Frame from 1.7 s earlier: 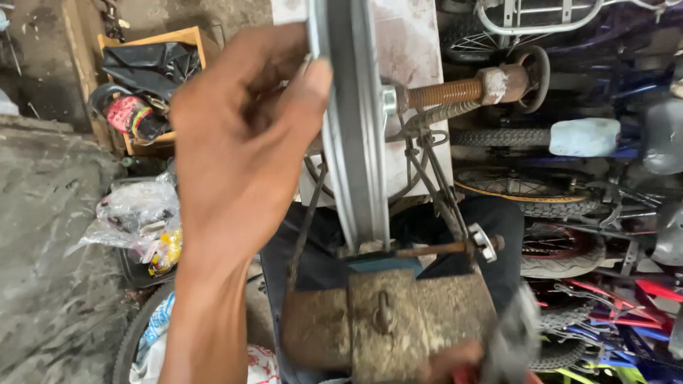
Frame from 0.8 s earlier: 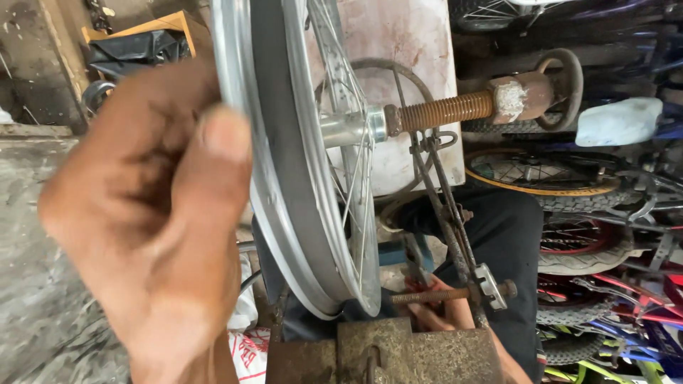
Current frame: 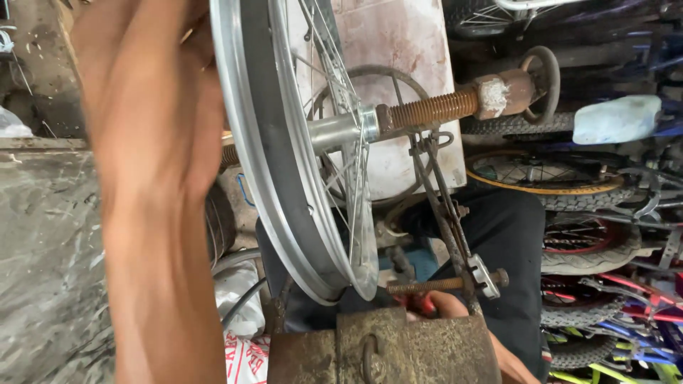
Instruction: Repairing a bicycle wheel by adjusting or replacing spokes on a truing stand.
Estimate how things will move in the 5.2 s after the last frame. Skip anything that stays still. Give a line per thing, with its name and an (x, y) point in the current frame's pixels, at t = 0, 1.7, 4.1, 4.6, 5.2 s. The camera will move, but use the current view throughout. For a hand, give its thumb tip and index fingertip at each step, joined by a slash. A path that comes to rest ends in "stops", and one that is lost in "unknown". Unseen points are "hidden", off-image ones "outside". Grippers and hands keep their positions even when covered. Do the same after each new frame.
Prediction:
silver spoked bicycle wheel: (295, 133) (344, 155) (310, 98) (328, 94) (358, 187)
red-handled pliers: (414, 297) outside hidden (445, 343) outside
left hand: (144, 5)/outside (407, 22)/outside (333, 37)/(307, 33) (347, 20)/outside outside
right hand: (419, 303)/(407, 300) outside/(402, 379) unknown

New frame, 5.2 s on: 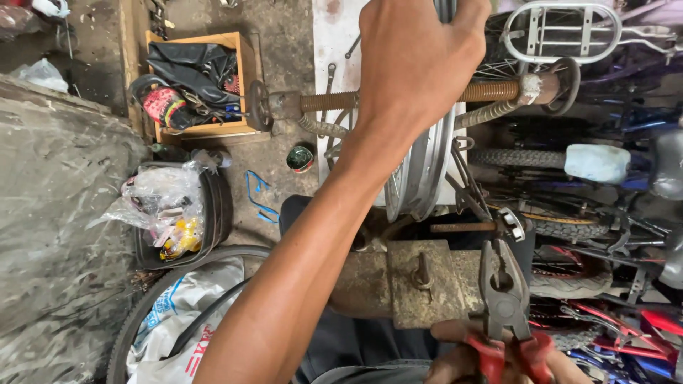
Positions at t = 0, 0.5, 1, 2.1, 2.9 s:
silver spoked bicycle wheel: (429, 133) (428, 129) (429, 119) (435, 85) (431, 90)
red-handled pliers: (507, 336) (505, 315) (462, 276) (458, 262) (443, 273)
left hand: outside/(468, 5) outside/(469, 7) outside/(465, 1) (459, 45)/(448, 31) (467, 37)/(446, 31)
right hand: (562, 306)/(491, 317) (513, 332)/(452, 309) (496, 291)/(429, 288) (471, 277)/(420, 286) (453, 283)/(405, 291)

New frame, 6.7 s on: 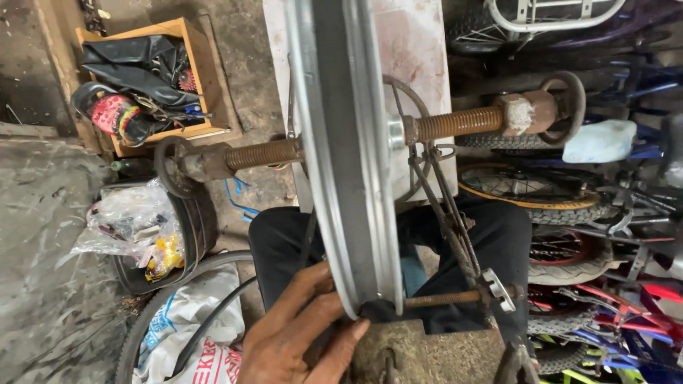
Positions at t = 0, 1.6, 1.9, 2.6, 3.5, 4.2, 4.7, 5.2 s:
silver spoked bicycle wheel: (347, 137) (321, 139) (342, 139) (359, 145) (357, 279) (353, 288) (365, 214) (376, 223)
red-handled pliers: hidden hidden hidden (505, 381) outside outside outside outside
left hand: (358, 327)/(359, 294) (334, 291)/(321, 253) (327, 249)/(313, 214) (342, 317)/(366, 281) outside/(313, 315) (320, 356)/(312, 265) (369, 339)/(366, 275) (379, 341)/(375, 280)

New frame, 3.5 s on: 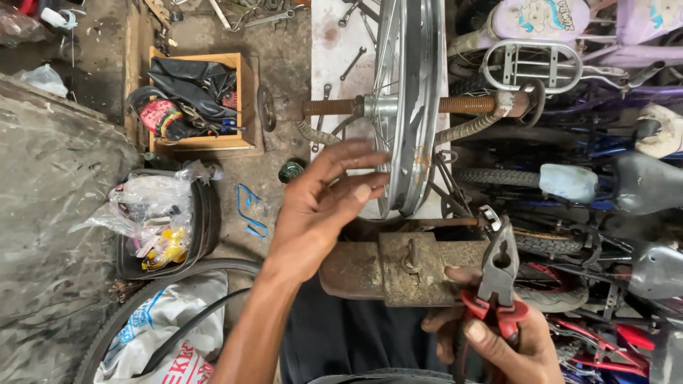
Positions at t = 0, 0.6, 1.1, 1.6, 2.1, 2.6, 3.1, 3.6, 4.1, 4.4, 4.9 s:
silver spoked bicycle wheel: (408, 105) (409, 97) (408, 96) (413, 99) (411, 102) (422, 111) (422, 104) (420, 107) (417, 102) (428, 93) (425, 90)
red-handled pliers: (494, 304) (493, 300) (492, 297) (496, 295) (489, 290) (460, 272) (455, 254) (460, 251) (470, 240) (459, 251) (460, 248)
left hand: (372, 194)/(374, 144) (386, 138)/(388, 96) (399, 176)/(398, 150) (404, 180)/(404, 148) (397, 64)/(389, 28) (462, 27)/outside (462, 47)/outside (458, 54)/(440, 2) (456, 58)/(440, 5) (460, 62)/(444, 14) (456, 66)/(438, 17)
right hand: (474, 324)/(455, 277) (470, 317)/(455, 271) (470, 315)/(455, 273) (475, 311)/(457, 266) (482, 314)/(457, 278) (455, 278)/(418, 252) (460, 262)/(413, 233) (471, 253)/(428, 241) (487, 247)/(439, 240) (465, 254)/(411, 248) (473, 254)/(429, 272)

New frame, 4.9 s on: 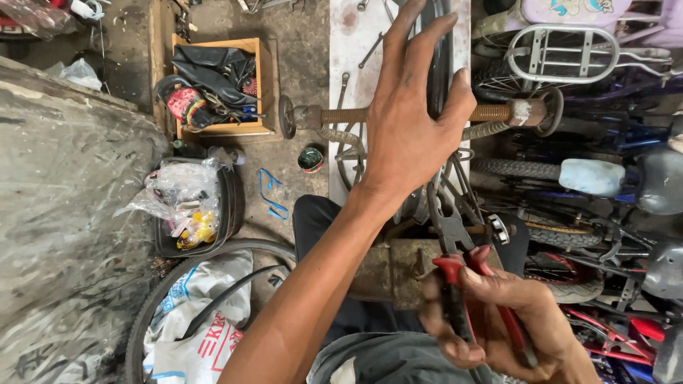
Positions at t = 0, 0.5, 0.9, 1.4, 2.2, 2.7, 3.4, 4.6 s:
silver spoked bicycle wheel: (432, 107) (428, 105) (428, 103) (425, 106) (429, 104) (432, 106) (423, 125) (426, 116)
red-handled pliers: (462, 267) (452, 259) (444, 254) (441, 265) (447, 259) (438, 257) (444, 270) (436, 324)
left hand: (466, 82)/(448, 32) (458, 72)/(436, 31) (457, 71)/(432, 30) (451, 72)/(431, 32) (458, 65)/(436, 23) (462, 54)/(445, 27) (465, 45)/(447, 20) (476, 36)/outside
right hand: (475, 274)/(430, 288) (461, 249)/(440, 293) (450, 259)/(436, 289) (448, 262)/(407, 283) (445, 271)/(393, 282) (438, 261)/(424, 292) (447, 284)/(387, 270) (419, 352)/(399, 322)

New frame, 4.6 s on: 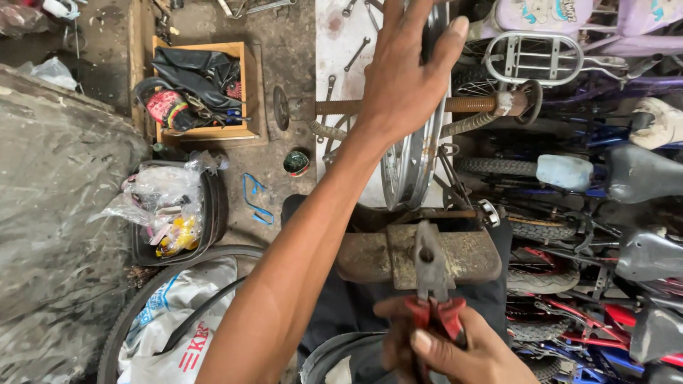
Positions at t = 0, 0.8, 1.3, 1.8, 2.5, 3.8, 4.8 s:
silver spoked bicycle wheel: (416, 107) (412, 92) (428, 75) (427, 65) (433, 87) (433, 91) (425, 92)
rusty gauge bolt with silver knob: (472, 213) (472, 213) (472, 213) (472, 213) (483, 218) (518, 215) (479, 212)
left hand: (461, 31)/outside (453, 18)/outside (467, 26)/outside (466, 21)/outside (477, 45)/(467, 13) (474, 54)/(462, 12) (388, 174)/(418, 122)
right hand: (419, 330)/(397, 307) (435, 273)/(433, 258) (407, 232)/(403, 223) (400, 207)/(394, 204) (520, 208)/(509, 189) (586, 196)/(549, 203) (518, 200)/(495, 200)

